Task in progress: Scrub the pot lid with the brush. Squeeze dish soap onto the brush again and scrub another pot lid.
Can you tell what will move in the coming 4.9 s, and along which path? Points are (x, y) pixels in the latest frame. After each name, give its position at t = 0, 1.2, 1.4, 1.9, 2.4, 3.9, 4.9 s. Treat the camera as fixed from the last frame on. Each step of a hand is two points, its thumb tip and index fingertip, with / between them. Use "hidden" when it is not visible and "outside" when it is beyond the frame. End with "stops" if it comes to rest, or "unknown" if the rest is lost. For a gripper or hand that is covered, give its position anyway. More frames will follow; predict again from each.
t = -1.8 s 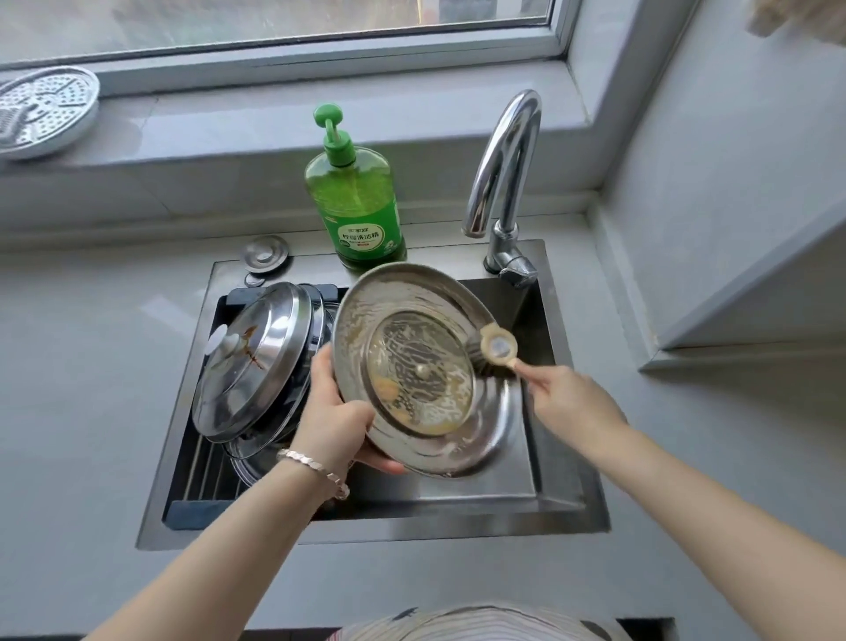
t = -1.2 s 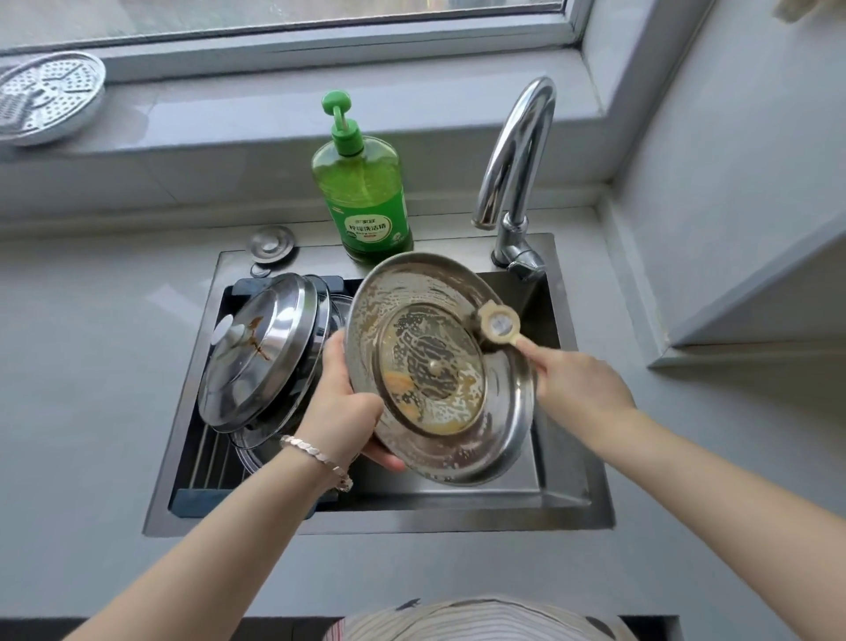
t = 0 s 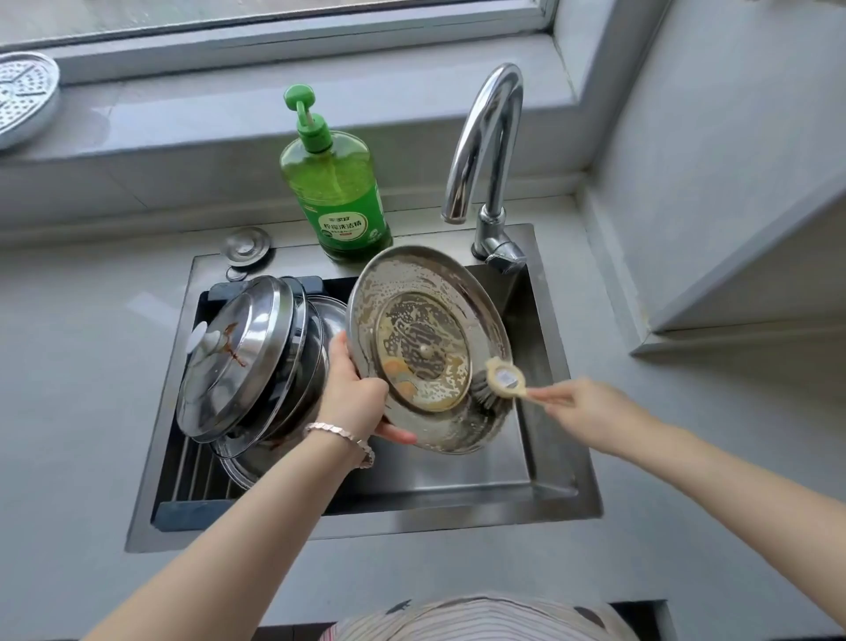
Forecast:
steel pot lid with glass center: (426, 349) (424, 422) stops
wooden-handled dish brush: (506, 381) (456, 305) (403, 244) (344, 180) (336, 168) (391, 321) (403, 374)
steel pot lid with white knob: (234, 358) (234, 358) (234, 358) (234, 358) (234, 358) (227, 350) (342, 331)
left hand: (380, 396)/(366, 323) (406, 331)/(411, 309) (314, 172)/(303, 134) (322, 78)/(330, 118) (315, 84)/(329, 121) (216, 383)/(227, 388) (328, 310)/(321, 309)
right hand: (543, 402)/(517, 395) (476, 337)/(473, 316) (427, 275)/(416, 267) (363, 211)/(352, 222) (356, 199)/(340, 208) (417, 337)/(405, 339) (456, 426)/(426, 392)

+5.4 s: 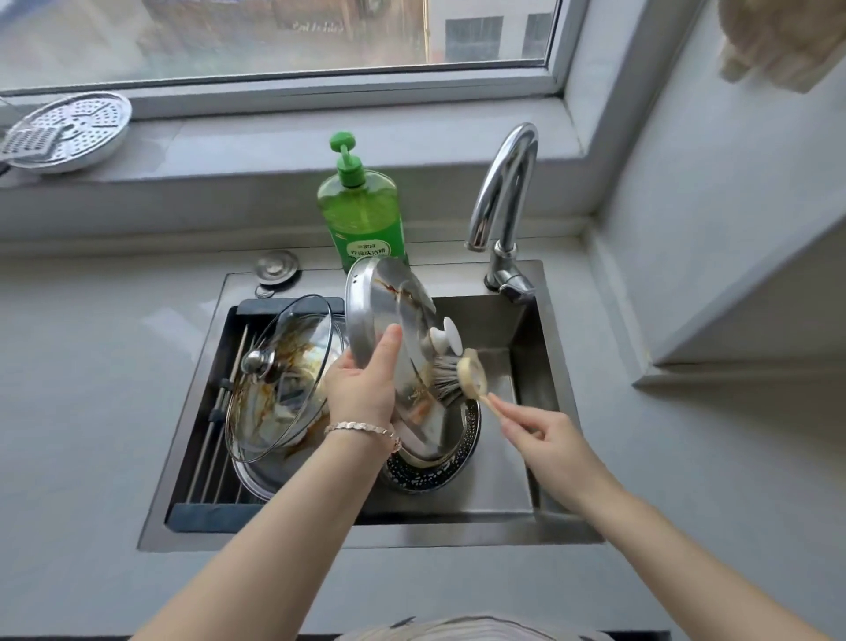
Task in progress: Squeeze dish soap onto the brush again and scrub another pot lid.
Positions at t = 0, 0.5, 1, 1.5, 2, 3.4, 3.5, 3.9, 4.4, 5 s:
wooden-handled dish brush: (469, 377) (470, 371) (448, 405) (437, 393) (455, 366) (496, 317) (461, 334) (480, 326) (460, 347) (510, 326)
steel pot lid with white knob: (410, 357) (414, 372) (407, 367) (414, 382) (421, 399) (447, 415) (437, 419) (436, 412) (419, 391) (447, 397)
left hand: (400, 324)/(403, 336) (403, 338)/(402, 348) (391, 336)/(387, 347) (384, 318)/(394, 369) (380, 326)/(398, 392) (453, 424)/(451, 427) (443, 421)/(439, 425) (437, 409)/(440, 406) (421, 384)/(420, 374) (449, 410)/(444, 402)
right hand: (491, 418)/(474, 388) (497, 408)/(464, 364) (468, 436)/(446, 407) (455, 421)/(437, 389) (471, 394)/(456, 366) (511, 339)/(492, 320) (490, 356)/(476, 324) (500, 347)/(486, 323) (475, 374)/(462, 347) (479, 362)/(507, 317)

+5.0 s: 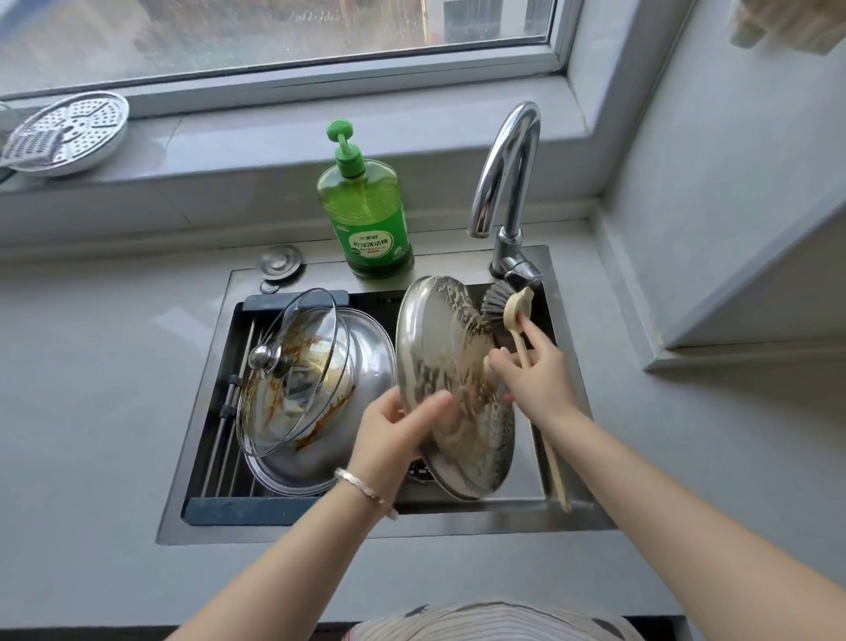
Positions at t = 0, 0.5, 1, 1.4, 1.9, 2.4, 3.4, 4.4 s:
wooden-handled dish brush: (516, 313) (474, 343) (463, 309) (435, 339) (462, 317) (493, 304) (480, 324) (472, 365)
steel pot lid with white knob: (455, 387) (439, 411) (457, 437) (444, 441) (443, 428) (435, 415) (419, 381) (396, 361)
left hand: (455, 400)/(450, 392) (426, 389)/(411, 371) (444, 427)/(435, 391) (444, 425)/(437, 392) (442, 428)/(437, 403) (429, 438)/(428, 405) (422, 399)/(412, 367) (389, 344)/(371, 331)
right hand: (485, 351)/(512, 304) (494, 365)/(471, 346) (480, 332)/(451, 312) (469, 361)/(432, 345) (485, 340)/(455, 323) (511, 323)/(494, 305) (499, 353)/(487, 327) (490, 384)/(476, 363)

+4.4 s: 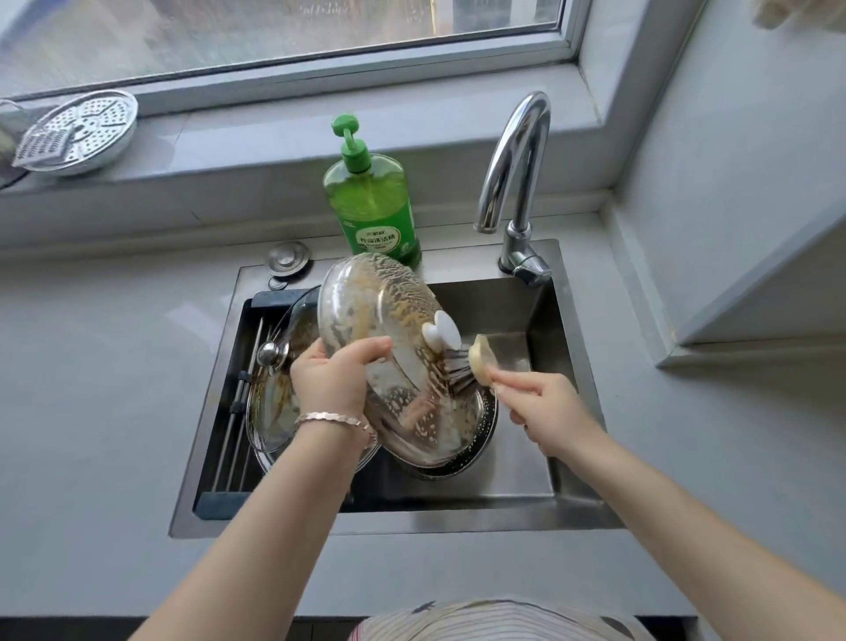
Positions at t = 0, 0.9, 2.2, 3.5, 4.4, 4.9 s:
wooden-handled dish brush: (480, 362) (493, 334) (487, 394) (533, 308) (647, 335) (510, 363)
steel pot lid with white knob: (402, 359) (422, 371) (373, 330) (443, 391) (517, 384) (489, 403)
left hand: (395, 342)/(377, 329) (435, 370)/(427, 348) (359, 320)/(341, 306) (455, 407)/(449, 396) (436, 384)/(393, 382) (421, 426)/(418, 389)
right hand: (497, 382)/(483, 360) (504, 352)/(489, 332) (502, 416)/(490, 390) (547, 319)/(532, 306) (620, 374)/(618, 361) (539, 402)/(509, 374)

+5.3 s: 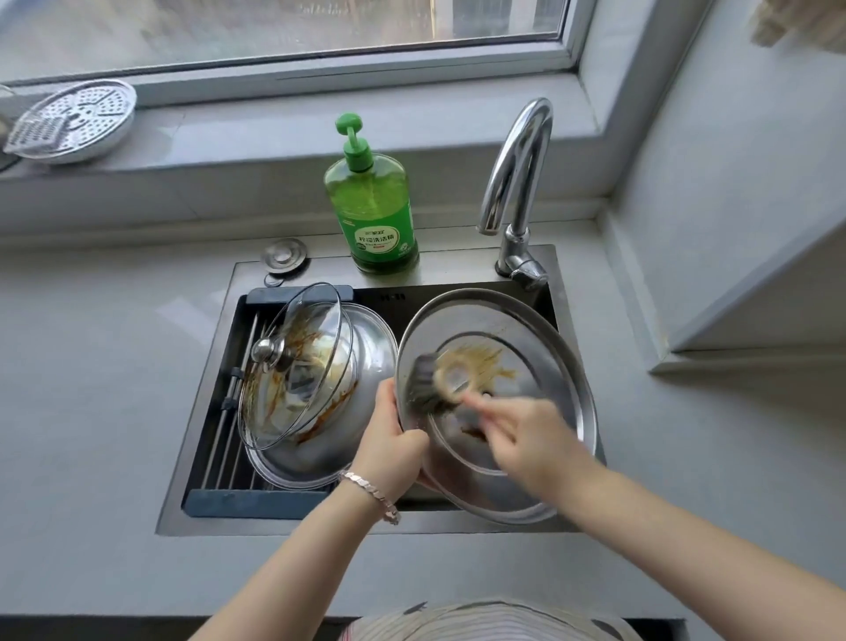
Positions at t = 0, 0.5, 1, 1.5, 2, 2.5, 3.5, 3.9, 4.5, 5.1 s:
wooden-handled dish brush: (455, 377) (457, 354) (474, 345) (445, 366) (510, 348) (430, 366) (421, 428) (468, 402) (478, 396) (452, 433)
steel pot lid with white knob: (494, 400) (502, 395) (516, 432) (507, 436) (485, 430) (508, 398) (471, 376) (448, 359) (425, 348) (416, 339)
left hand: (429, 436)/(426, 390) (422, 438)/(424, 386) (433, 457)/(436, 407) (419, 457)/(431, 403) (418, 463)/(426, 399) (425, 449)/(437, 370) (403, 450)/(401, 361) (392, 441)/(379, 352) (379, 433)/(361, 347) (376, 427)/(354, 342)
right hand: (485, 415)/(458, 389) (503, 400)/(464, 352) (508, 377)/(480, 349) (482, 402)/(454, 378) (523, 379)/(509, 356) (464, 416)/(435, 382) (473, 465)/(432, 436) (508, 436)/(479, 405) (510, 433)/(482, 405) (498, 462)/(465, 443)

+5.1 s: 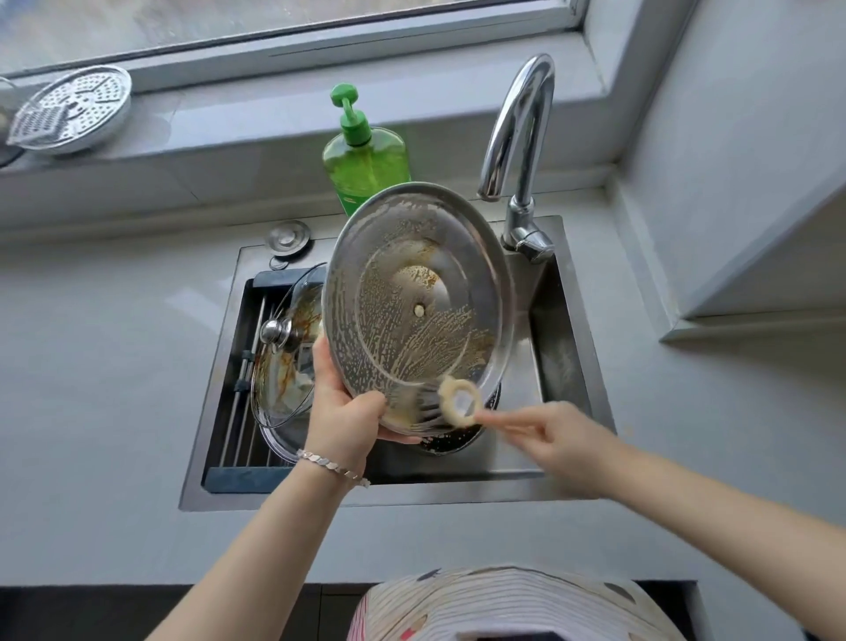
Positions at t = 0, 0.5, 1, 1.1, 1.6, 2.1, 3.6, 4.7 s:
wooden-handled dish brush: (459, 403) (503, 373) (474, 370) (518, 338) (474, 329) (466, 301) (573, 334) (497, 269)
steel pot lid with white knob: (419, 311) (424, 345) (445, 359) (445, 357) (472, 381) (488, 395) (451, 335) (525, 405)
left hand: (383, 399)/(358, 316) (387, 425)/(372, 335) (412, 433)/(395, 343) (409, 438)/(395, 343) (434, 451)/(422, 367) (428, 453)/(429, 371) (445, 411)/(401, 351) (428, 373)/(435, 364)
right hand: (505, 430)/(472, 413) (541, 400)/(511, 384) (511, 405)/(485, 382) (536, 375)/(514, 350) (503, 359)/(481, 332) (504, 332)/(472, 303) (529, 353)/(539, 370) (520, 306)/(501, 281)

